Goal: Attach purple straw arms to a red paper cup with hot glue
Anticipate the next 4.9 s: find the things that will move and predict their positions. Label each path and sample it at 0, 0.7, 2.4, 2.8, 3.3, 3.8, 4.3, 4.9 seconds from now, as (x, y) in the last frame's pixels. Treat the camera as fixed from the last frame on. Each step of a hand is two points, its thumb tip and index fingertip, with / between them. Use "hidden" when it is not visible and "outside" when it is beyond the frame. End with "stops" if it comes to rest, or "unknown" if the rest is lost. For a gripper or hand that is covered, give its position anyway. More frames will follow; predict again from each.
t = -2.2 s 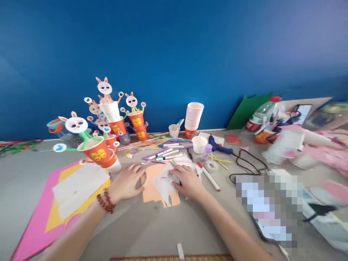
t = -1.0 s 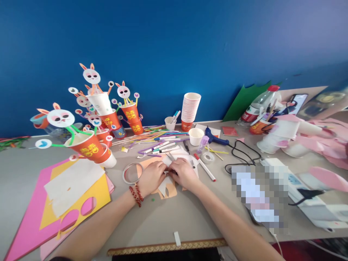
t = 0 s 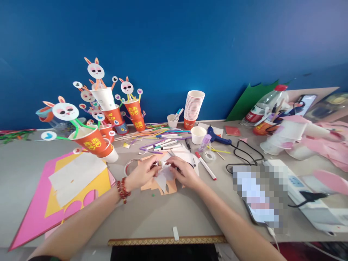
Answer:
black-handled scissors: (174, 156) (174, 156) (177, 163) (179, 164) stops
purple straw: hidden hidden hidden (153, 153) (152, 157) (150, 162) (155, 163) hidden
small white paper scrap: (163, 165) (159, 200) hidden hidden hidden hidden hidden hidden
left hand: (160, 166)/(159, 168) (151, 198)/(156, 201) (105, 231)/(110, 231) (140, 155)/(145, 155) unknown
right hand: (171, 168)/(166, 167) (168, 174)/(167, 176) (178, 161)/(175, 162) (180, 158)/(178, 160) (189, 152)/(186, 154) (183, 159)/(181, 159) (183, 164)/(178, 158) (186, 168)/(181, 164)

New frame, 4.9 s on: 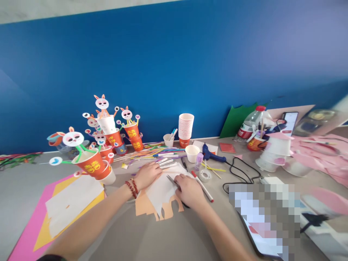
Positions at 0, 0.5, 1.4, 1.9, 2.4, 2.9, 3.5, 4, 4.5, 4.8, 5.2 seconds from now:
left hand: (162, 173)/(161, 174) (162, 173)/(163, 175) (162, 170)/(162, 172) (162, 172)/(162, 176) (160, 169)/(161, 174) (180, 162)/(180, 165) (168, 162)/(171, 165) unknown
right hand: (182, 189)/(176, 184) (182, 188)/(177, 183) (182, 188)/(177, 184) (181, 187)/(177, 184) (181, 187)/(178, 184) (178, 186)/(177, 184) (178, 186)/(177, 183) (177, 184)/(176, 183) stops

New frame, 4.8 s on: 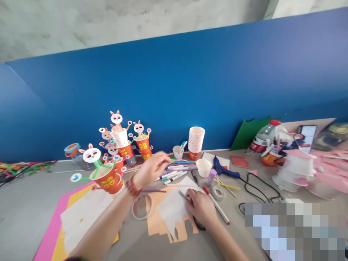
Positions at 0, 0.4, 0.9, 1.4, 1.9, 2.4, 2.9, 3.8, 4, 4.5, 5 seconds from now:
red paper cup: (197, 134) (198, 134) (199, 133) (200, 125) (169, 198) (168, 204) (166, 206) (174, 210) stops
black-handled scissors: (188, 200) (188, 200) (188, 199) (189, 200) (200, 213) stops
left hand: (168, 163)/(171, 165) (196, 135)/(198, 137) (197, 132)/(198, 136) (196, 124)/(199, 123) (160, 186)/(162, 190) (158, 198)/(160, 186) (170, 214)/(160, 185) (174, 219)/(170, 196) (170, 220)/(167, 195) (173, 220)/(167, 193) (173, 219)/(168, 193)
right hand: (189, 200)/(188, 199) (189, 199)/(189, 198) (189, 200)/(189, 198) (189, 200)/(188, 198) (181, 210)/(177, 192) (171, 224)/(172, 193) (172, 224)/(172, 192) (177, 213)/(177, 190) (179, 212)/(180, 188) (177, 210)/(180, 187) (178, 209)/(178, 188)

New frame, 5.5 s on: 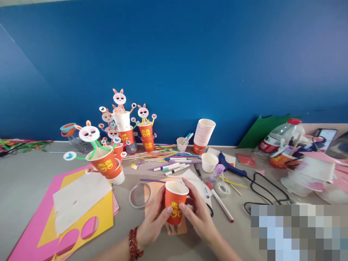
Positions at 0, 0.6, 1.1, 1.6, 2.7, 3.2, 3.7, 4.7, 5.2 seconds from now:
left hand: (169, 207)/(167, 185) (173, 215)/(171, 187) (172, 212)/(170, 186) (167, 207)/(171, 187) (174, 207)/(179, 191) (174, 210)/(180, 195) (177, 216)/(176, 192) (175, 214)/(175, 191) (174, 210)/(175, 192)
right hand: (181, 202)/(182, 180) (185, 199)/(182, 181) (185, 200)/(182, 182) (188, 198)/(184, 182) (194, 191)/(186, 188) (188, 194)/(180, 195) (186, 200)/(179, 197) (187, 199)/(179, 190) (187, 196)/(179, 187)

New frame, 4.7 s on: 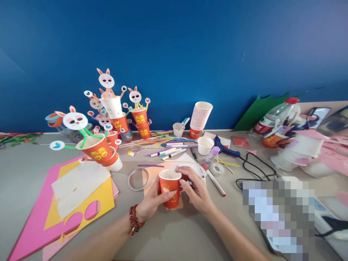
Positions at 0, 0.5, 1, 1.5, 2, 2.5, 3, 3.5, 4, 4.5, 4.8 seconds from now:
red paper cup: (170, 188) (169, 188) (165, 184) (146, 167) (149, 170) (158, 185) (152, 186) (167, 208) (156, 170) (170, 164) (169, 164)
black-handled scissors: (182, 173) (182, 173) (182, 173) (188, 185) (186, 182) (182, 177) (176, 177) (186, 180) (189, 206) (212, 204) (211, 200)
left hand: (172, 193)/(172, 174) (171, 190)/(172, 174) (167, 184)/(169, 174) (146, 165)/(151, 161) (147, 168)/(155, 165) (154, 184)/(170, 184) (145, 185)/(166, 174) (165, 221)/(182, 210) (153, 162)/(164, 165) (168, 158)/(177, 158) (167, 158)/(177, 159)
right hand: (183, 180)/(176, 172) (184, 178)/(176, 170) (186, 176)/(181, 164) (194, 180)/(199, 181) (189, 176)/(193, 178) (185, 172)/(186, 176) (175, 192)/(177, 170) (186, 175)/(182, 171) (183, 189)/(179, 190) (190, 190)/(182, 190) (190, 190)/(182, 190)

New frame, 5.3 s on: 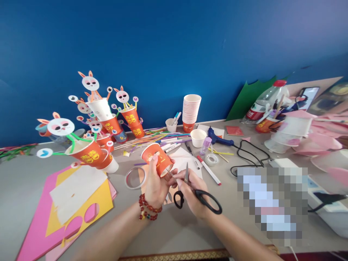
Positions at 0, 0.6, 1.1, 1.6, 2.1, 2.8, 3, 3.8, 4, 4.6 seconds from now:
red paper cup: (158, 159) (157, 158) (159, 159) (157, 159) (162, 162) (167, 159) stops
black-handled scissors: (185, 183) (185, 178) (184, 176) (182, 176) (182, 178) (188, 172) (189, 170) (189, 171) (190, 170) (189, 186)
left hand: (157, 155)/(168, 158) (156, 153)/(166, 157) (159, 154)/(171, 160) (157, 154)/(167, 158) (162, 156)/(172, 158) (171, 159)/(171, 160) (172, 160)/(173, 163) (170, 159)/(176, 161) (169, 160)/(177, 160) (168, 153)/(173, 160)
right hand: (178, 180)/(175, 181) (178, 175)/(175, 176) (177, 174)/(176, 174) (175, 173)/(175, 176) (175, 175)/(175, 183) (181, 167)/(183, 178) (184, 164)/(181, 173) (184, 166)/(182, 176) (184, 165)/(181, 175) (180, 172)/(181, 182)

